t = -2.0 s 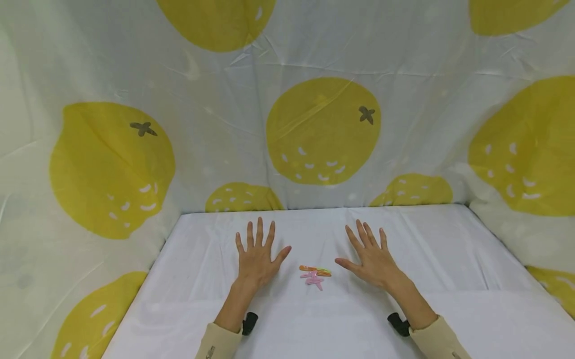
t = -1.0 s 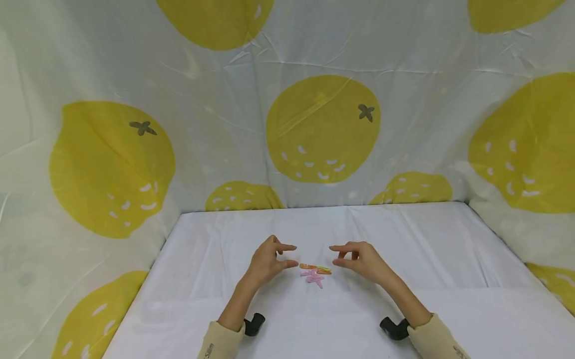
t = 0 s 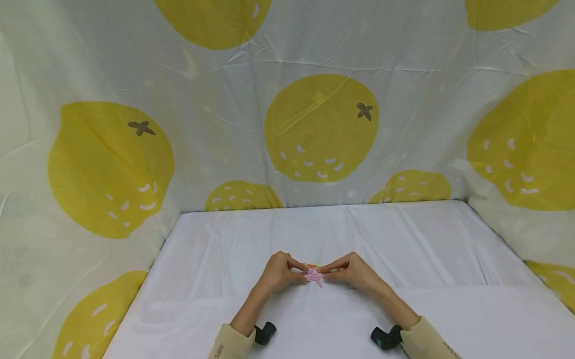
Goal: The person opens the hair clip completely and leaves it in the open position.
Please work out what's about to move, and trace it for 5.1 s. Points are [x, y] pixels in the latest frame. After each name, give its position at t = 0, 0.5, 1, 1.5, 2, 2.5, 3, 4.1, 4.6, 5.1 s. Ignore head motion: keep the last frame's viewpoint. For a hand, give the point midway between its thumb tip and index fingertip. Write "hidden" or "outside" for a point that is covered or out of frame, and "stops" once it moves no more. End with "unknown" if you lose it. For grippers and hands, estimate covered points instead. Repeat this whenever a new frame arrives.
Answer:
pink snap hair clip: [314, 278] [314, 278] [315, 278] [315, 278] [315, 274] [314, 255] stops
left hand: [301, 276] [302, 281] [304, 282] [305, 280] [303, 272] [302, 255] stops
right hand: [317, 276] [316, 278] [317, 279] [316, 279] [317, 277] [317, 258] stops

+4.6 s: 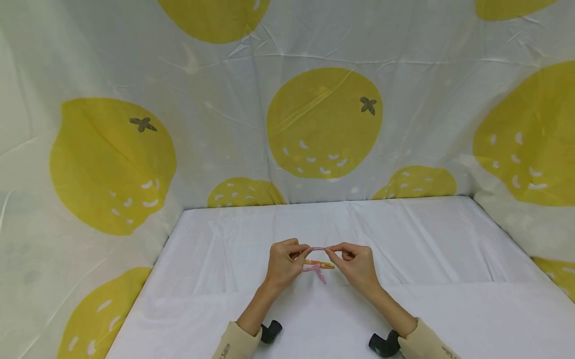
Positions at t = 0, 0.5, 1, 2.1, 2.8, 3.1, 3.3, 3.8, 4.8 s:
pink snap hair clip: [318, 248] [318, 247] [318, 246] [315, 232] [313, 222] [312, 223] stops
left hand: [306, 251] [306, 250] [306, 249] [303, 234] [301, 223] stops
right hand: [320, 253] [320, 252] [320, 252] [317, 236] [315, 225] [314, 226] [315, 227] [315, 228] [319, 223]

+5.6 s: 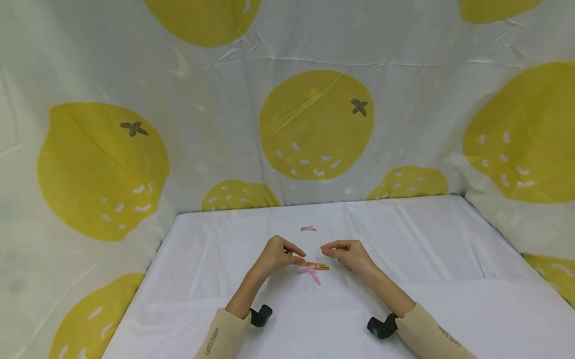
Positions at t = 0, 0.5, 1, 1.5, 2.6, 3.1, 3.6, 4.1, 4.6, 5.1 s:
pink snap hair clip: [315, 277] [315, 277] [316, 277] [316, 276] [314, 275] [315, 275] [315, 273] [315, 271] [314, 265] [314, 255]
left hand: [298, 260] [302, 268] [305, 270] [304, 272] [301, 277] [304, 278] [305, 277] [303, 275] [304, 268] [303, 257]
right hand: [317, 250] [314, 270] [314, 275] [315, 276] [315, 274] [315, 273] [315, 273] [314, 271] [313, 268] [313, 256]

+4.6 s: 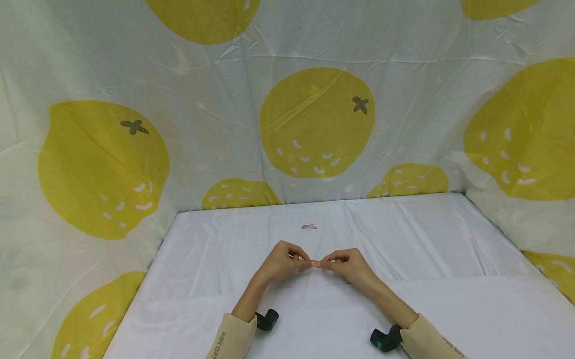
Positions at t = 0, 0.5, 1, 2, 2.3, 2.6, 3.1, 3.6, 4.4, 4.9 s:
pink snap hair clip: [315, 262] [315, 253] [309, 246] [306, 244] [307, 243] [307, 242] [307, 242] [307, 242] [309, 244] [309, 235]
left hand: [305, 266] [304, 255] [298, 248] [297, 245] [297, 243] [297, 243] [297, 245] [296, 243] [299, 245] [297, 236]
right hand: [314, 266] [314, 254] [308, 247] [306, 248] [306, 246] [306, 245] [305, 244] [306, 244] [309, 247] [310, 237]

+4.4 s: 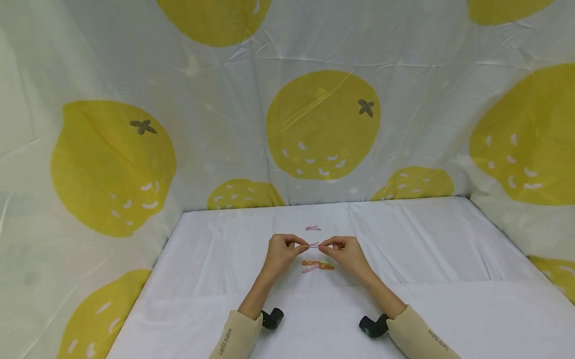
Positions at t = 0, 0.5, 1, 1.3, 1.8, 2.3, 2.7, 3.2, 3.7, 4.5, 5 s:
pink snap hair clip: [314, 245] [314, 236] stops
left hand: [303, 246] [302, 237] [302, 232] [302, 232] [302, 234] [301, 234] [297, 236] [302, 258] [299, 272] stops
right hand: [314, 248] [314, 239] [314, 233] [314, 234] [314, 235] [314, 235] [317, 233] [319, 249] [315, 263] [312, 270] [313, 270]

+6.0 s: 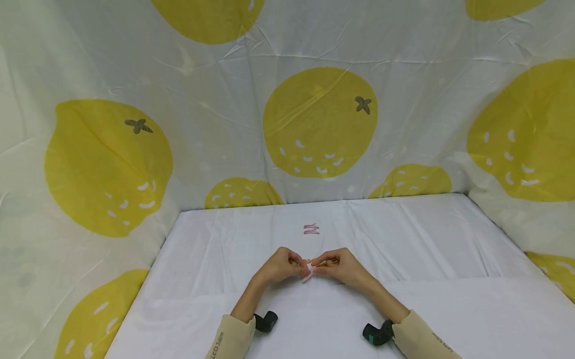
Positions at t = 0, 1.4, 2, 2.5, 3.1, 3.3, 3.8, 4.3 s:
pink snap hair clip: [308, 275] [313, 265] [315, 265] [312, 257] stops
left hand: [301, 273] [306, 262] [308, 260] [301, 257] stops
right hand: [308, 269] [309, 271] [309, 271] [311, 263] [312, 257] stops

